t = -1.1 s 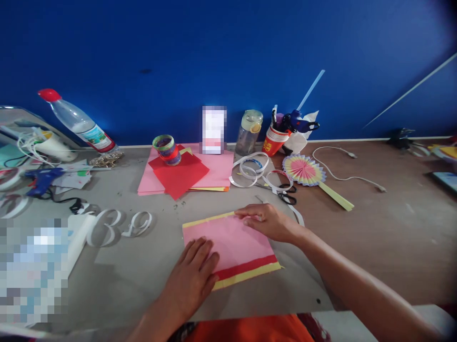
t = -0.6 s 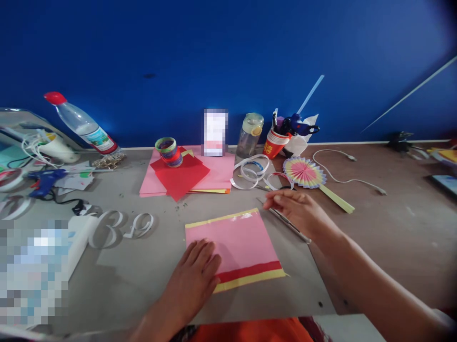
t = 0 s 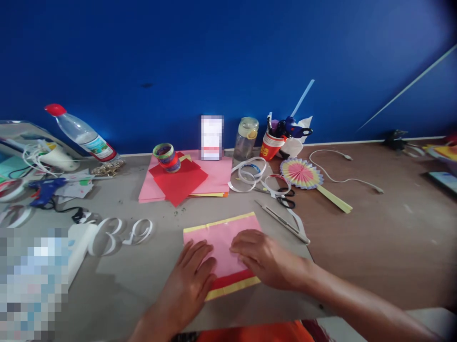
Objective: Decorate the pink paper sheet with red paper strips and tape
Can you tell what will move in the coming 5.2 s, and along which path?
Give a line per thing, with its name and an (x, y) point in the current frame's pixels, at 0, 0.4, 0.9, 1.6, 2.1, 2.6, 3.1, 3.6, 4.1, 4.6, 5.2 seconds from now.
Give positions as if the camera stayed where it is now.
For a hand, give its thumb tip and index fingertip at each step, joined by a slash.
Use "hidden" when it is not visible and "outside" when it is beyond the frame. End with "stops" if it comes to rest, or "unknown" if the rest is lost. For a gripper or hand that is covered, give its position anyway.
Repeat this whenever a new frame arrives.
small red paper rectangle: hidden hidden hidden hidden hidden hidden (175, 190) (197, 202) (208, 235) (203, 258) (204, 262)
large red paper sheet: (179, 181) (179, 181) (179, 181) (179, 181) (179, 181) (176, 173) (169, 168) (177, 180) stops
left hand: (209, 272)/(218, 266) (204, 279)/(213, 272) (204, 267)/(213, 260) (198, 252)/(205, 250) (188, 207)/(190, 202) (180, 203)/(181, 190) (163, 194)/(161, 181) (163, 197)/(167, 188) (185, 245)/(184, 224) (192, 259)/(196, 250) (189, 257)/(190, 245)
right hand: (241, 257)/(231, 259) (271, 222)/(261, 223) (272, 214)/(263, 211) (280, 194)/(274, 190) (253, 202)/(245, 199) (234, 199)/(226, 199) (181, 197)/(180, 191) (210, 199)/(199, 201) (227, 262)/(210, 240) (212, 258)/(198, 250) (212, 248)/(190, 224)

